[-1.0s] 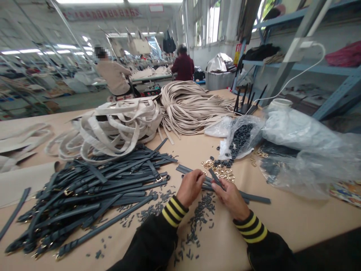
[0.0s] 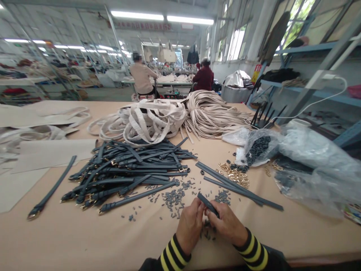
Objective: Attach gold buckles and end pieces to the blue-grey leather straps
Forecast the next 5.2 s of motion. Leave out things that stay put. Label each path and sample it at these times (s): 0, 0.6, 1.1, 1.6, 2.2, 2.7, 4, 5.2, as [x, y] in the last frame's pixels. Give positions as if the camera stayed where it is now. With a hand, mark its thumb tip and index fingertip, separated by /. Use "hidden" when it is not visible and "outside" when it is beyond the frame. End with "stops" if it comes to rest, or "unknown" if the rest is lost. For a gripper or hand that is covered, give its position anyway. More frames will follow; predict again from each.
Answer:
blue-grey leather strap: [214, 210] [218, 211] [219, 209] [219, 211] [218, 214] stops
gold buckle: [204, 210] [203, 209] [203, 209] [202, 206] [200, 202] [197, 202] [205, 216] [206, 214]
left hand: [204, 204]/[205, 211] [201, 209]/[203, 213] [202, 207]/[202, 209] [202, 203]/[199, 203] [199, 200]/[198, 202] [197, 199]/[194, 201] [207, 212]/[206, 216] [207, 211]/[204, 214]
right hand: [208, 212]/[209, 218] [207, 215]/[207, 224] [206, 211]/[208, 222] [204, 208]/[207, 218] [209, 210]/[207, 211] [214, 213]/[211, 215] [208, 218]/[205, 215] [210, 216]/[209, 217]

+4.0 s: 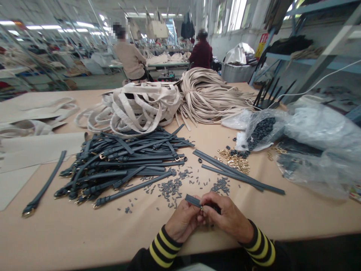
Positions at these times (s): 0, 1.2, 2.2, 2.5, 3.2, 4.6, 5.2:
blue-grey leather strap: [214, 209] [216, 207] [214, 212] [214, 213] [220, 219] [214, 210] [214, 189]
gold buckle: [201, 208] [204, 205] [204, 207] [204, 208] [202, 204] [196, 205] [195, 187]
left hand: [204, 204]/[203, 207] [204, 202]/[201, 204] [200, 207]/[200, 210] [201, 205]/[199, 208] [199, 205]/[200, 208] [198, 196]/[199, 205] [197, 184]/[195, 189]
right hand: [205, 209]/[202, 206] [207, 207]/[207, 207] [205, 205]/[207, 205] [204, 205]/[205, 207] [203, 205]/[206, 205] [203, 208]/[204, 212] [203, 190]/[205, 193]

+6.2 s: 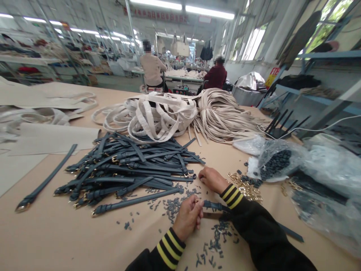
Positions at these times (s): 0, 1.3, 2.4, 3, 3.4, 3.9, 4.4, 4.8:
blue-grey leather strap: [231, 211] [237, 220] [244, 220] [233, 230] [231, 229] [223, 225] [168, 173] [168, 177]
gold buckle: [199, 202] [202, 211] [204, 207] [201, 213] [203, 215] [204, 215] [197, 174] [194, 177]
left hand: [205, 201]/[201, 208] [208, 208]/[204, 213] [209, 211]/[206, 216] [210, 212]/[206, 217] [211, 216]/[208, 222] [206, 208]/[202, 213] [192, 175]/[192, 172] [205, 185]/[207, 186]
right hand: [205, 178]/[201, 178] [212, 211]/[211, 211] [219, 211]/[215, 215] [218, 224]/[222, 238] [216, 223]/[221, 234] [211, 223]/[215, 234] [243, 191]/[240, 194] [237, 196]/[236, 195]

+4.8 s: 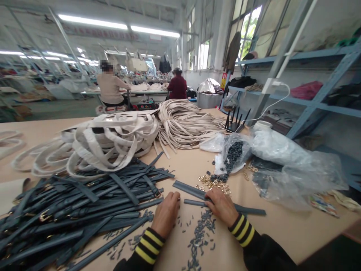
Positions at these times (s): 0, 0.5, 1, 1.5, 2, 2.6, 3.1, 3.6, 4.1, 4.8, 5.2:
blue-grey leather strap: [223, 207] [219, 215] [216, 216] [215, 217] [203, 226] [209, 213] [212, 213] [217, 218] [215, 219] [219, 224] [207, 228]
blue-grey leather strap: [206, 197] [201, 205] stops
left hand: [176, 201]/[178, 202] [181, 212]/[184, 215] [174, 219]/[179, 219] [174, 219]/[178, 219] [170, 214]/[174, 219] [169, 213]/[175, 215] [185, 230]/[186, 232] [182, 224]/[183, 231] [179, 219]/[180, 229] [183, 225]/[180, 223] [184, 226]/[182, 223]
right hand: [208, 201]/[207, 199] [200, 208]/[200, 207] [202, 207]/[198, 209] [201, 208]/[196, 210] [192, 221]/[191, 221] [210, 203]/[209, 203] [218, 200]/[220, 197] [221, 212]/[217, 206] [219, 215]/[215, 205] [218, 216]/[214, 212] [200, 231]/[199, 230]

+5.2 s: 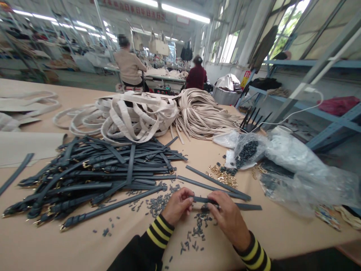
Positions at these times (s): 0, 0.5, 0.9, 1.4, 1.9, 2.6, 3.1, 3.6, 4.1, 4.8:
blue-grey leather strap: [220, 202] [224, 225] [230, 228] [218, 219] [219, 210] [217, 209] [221, 216] [228, 218] [234, 194] [228, 183]
small dark leather loop: [193, 196] [193, 196] [193, 196] [193, 196] [193, 192] [197, 198] [197, 201] [200, 200] hidden hidden
left hand: [196, 199]/[193, 198] [197, 211]/[195, 213] [200, 218]/[203, 212] [199, 218]/[203, 217] [193, 197]/[195, 200] [198, 200]/[195, 201] [198, 199]/[194, 198] [199, 197]/[195, 208] [207, 172]/[204, 175] [211, 172]/[211, 173]
right hand: [209, 206]/[208, 206] [201, 221]/[198, 226] [202, 215]/[199, 221] [204, 206]/[201, 209] [208, 198]/[207, 205] [207, 203]/[210, 212] [202, 200]/[204, 208] [202, 204]/[199, 202] [222, 182]/[219, 183] [221, 177]/[217, 180]

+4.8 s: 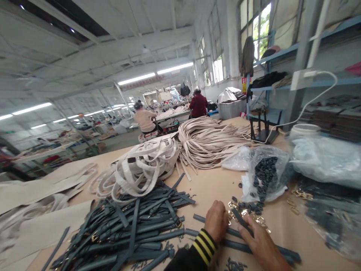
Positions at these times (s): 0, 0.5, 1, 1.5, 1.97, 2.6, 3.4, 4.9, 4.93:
blue-grey leather strap: [251, 233] [216, 250] [204, 262] outside outside outside outside outside outside
gold buckle: [228, 216] [221, 229] [212, 244] [201, 262] [196, 267] outside outside outside outside
left hand: [226, 215]/[227, 215] [213, 255]/[209, 263] unknown
right hand: [238, 224]/[236, 227] [205, 254]/[206, 258] [195, 270]/outside [211, 259]/[211, 267] outside outside outside outside outside

